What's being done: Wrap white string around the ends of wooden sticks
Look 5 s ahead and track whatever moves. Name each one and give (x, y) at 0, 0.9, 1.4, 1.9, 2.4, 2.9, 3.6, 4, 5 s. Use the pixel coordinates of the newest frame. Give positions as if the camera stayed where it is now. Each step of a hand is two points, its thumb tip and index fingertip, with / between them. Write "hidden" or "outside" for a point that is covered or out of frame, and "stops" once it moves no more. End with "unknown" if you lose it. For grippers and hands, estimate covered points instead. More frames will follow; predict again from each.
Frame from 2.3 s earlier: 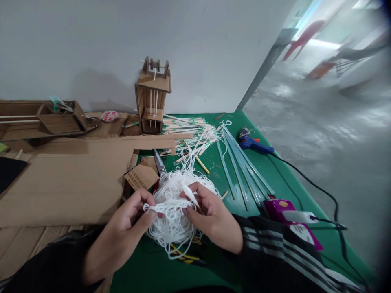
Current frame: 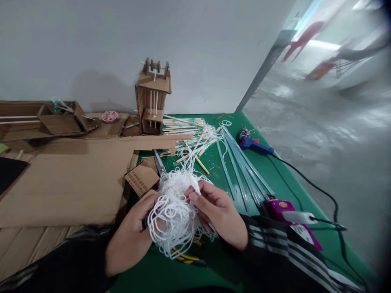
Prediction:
wooden stick with string-wrapped end: (196, 190) (195, 190) (193, 194) (190, 198) (190, 198) (190, 197) (186, 199) (185, 200) (183, 206)
left hand: (171, 214)/(170, 216) (167, 216)/(170, 221) (172, 216)/(172, 227) (176, 216)/(168, 221) (173, 223)/(173, 228) (170, 217)/(165, 233) (171, 214)/(163, 229) (171, 216)/(164, 229) (170, 214)/(158, 230)
right hand: (190, 191)/(189, 198) (189, 193)/(188, 200) (187, 198)/(185, 205) (184, 201)/(187, 209) (184, 202)/(187, 211) (185, 199)/(188, 209) (182, 205)/(184, 213) (181, 204)/(185, 216) (177, 212)/(181, 224)

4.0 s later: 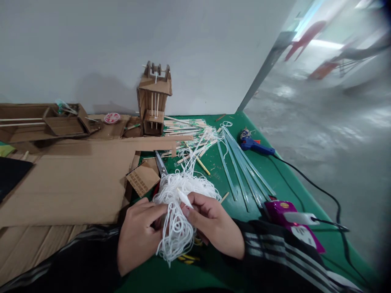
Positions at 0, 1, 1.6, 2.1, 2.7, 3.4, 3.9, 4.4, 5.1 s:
tangled bundle of white string: (177, 212) (177, 213) (176, 212) (176, 212) (174, 214) (178, 212) (174, 217) (175, 220) (177, 215)
wooden stick with string-wrapped end: (186, 200) (183, 206) (184, 209) (186, 202) (183, 209) hidden hidden (177, 211) (155, 196)
left hand: (172, 216)/(165, 229) (171, 214)/(159, 229) (176, 221)/(176, 234) (173, 221)/(168, 230) (172, 220)/(170, 232) (175, 220)/(168, 236) (168, 215)/(165, 231) (156, 215)/(161, 210) (112, 208)/(117, 203)
right hand: (181, 204)/(186, 215) (178, 212)/(182, 224) (177, 217)/(182, 229) (180, 210)/(181, 216) (183, 214)/(184, 216) (193, 213)/(187, 217) (168, 232)/(165, 196) (189, 206)/(181, 212) (208, 209)/(198, 213)

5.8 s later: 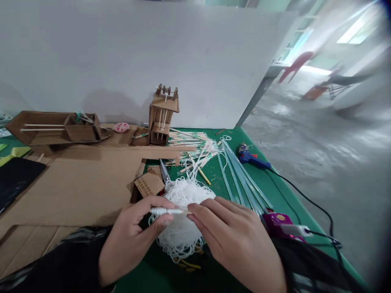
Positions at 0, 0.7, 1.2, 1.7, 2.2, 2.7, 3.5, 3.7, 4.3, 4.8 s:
tangled bundle of white string: (184, 220) (184, 220) (184, 220) (184, 220) (184, 220) (184, 220) (184, 220) (184, 220) (184, 220) (181, 209)
wooden stick with string-wrapped end: (186, 212) (191, 198) (188, 205) (187, 203) (185, 206) (184, 206) (183, 209) (183, 209) (183, 188) (184, 189)
left hand: (170, 216)/(172, 209) (169, 206)/(171, 213) (169, 202)/(171, 199) (171, 201)/(172, 198) (173, 204)/(177, 203) (171, 205)/(175, 203) (175, 210)/(178, 208) (175, 213)/(176, 209) (164, 201)/(165, 209) (165, 202)/(163, 217)
right hand: (192, 214)/(188, 214) (196, 199)/(192, 199) (194, 205)/(193, 212) (194, 205)/(188, 210) (191, 206)/(185, 210) (192, 206)/(187, 211) (191, 208)/(187, 214) (190, 207)/(186, 213) (169, 230)/(167, 223) (170, 213)/(179, 213)

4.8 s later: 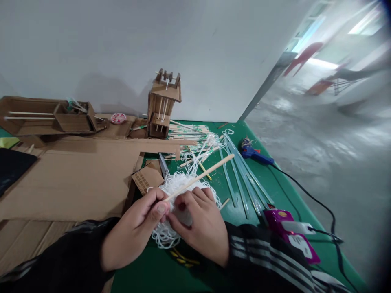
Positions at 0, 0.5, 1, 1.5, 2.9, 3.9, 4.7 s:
wooden stick with string-wrapped end: (186, 186) (182, 187) (187, 194) (173, 180) (162, 175) (167, 183) (169, 187)
left hand: (166, 200)/(163, 215) (167, 205)/(170, 213) (170, 209)/(175, 209) (166, 200)/(169, 214) (156, 198)/(161, 210) (159, 202)/(163, 212) (158, 207)/(162, 213)
right hand: (170, 210)/(180, 211) (182, 201)/(181, 208) (182, 199)/(181, 206) (178, 213)/(177, 217) (194, 213)/(189, 190) (186, 229)/(182, 230) (194, 201)/(193, 205)

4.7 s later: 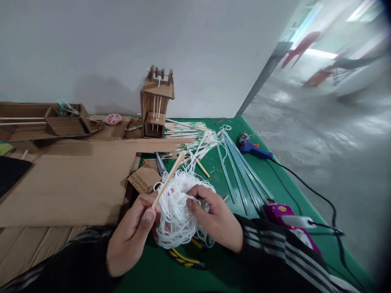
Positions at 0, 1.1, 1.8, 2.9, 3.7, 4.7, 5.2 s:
wooden stick with string-wrapped end: (164, 187) (150, 187) (163, 196) (163, 246) (128, 187) (133, 250) (132, 257)
left hand: (152, 209)/(157, 214) (148, 207)/(154, 213) (155, 210)/(163, 216) (157, 212)/(168, 209) (160, 201)/(161, 201) (154, 222)/(165, 220) (152, 231)/(161, 236)
right hand: (190, 200)/(189, 204) (198, 208)/(191, 205) (181, 218)/(185, 222) (181, 219)/(168, 214) (178, 221)/(170, 205) (177, 225)/(172, 195) (176, 225)/(176, 190)

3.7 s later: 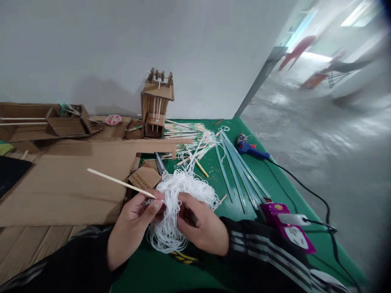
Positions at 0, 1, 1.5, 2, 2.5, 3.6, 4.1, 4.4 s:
wooden stick with string-wrapped end: (129, 186) (134, 245) (134, 252) (122, 183) (129, 184) (139, 191) (142, 202) (150, 208)
left hand: (161, 200)/(161, 199) (154, 219)/(165, 217) (153, 227)/(162, 231) (149, 199)/(152, 201) (153, 202)/(156, 203) (163, 204)/(163, 204) (167, 211)/(169, 209) (173, 218)/(177, 201)
right hand: (178, 219)/(170, 204) (177, 223)/(171, 194) (176, 223)/(175, 189) (176, 225)/(172, 195) (177, 225)/(171, 198) (191, 217)/(194, 218) (182, 220)/(179, 216) (183, 217)/(175, 204)

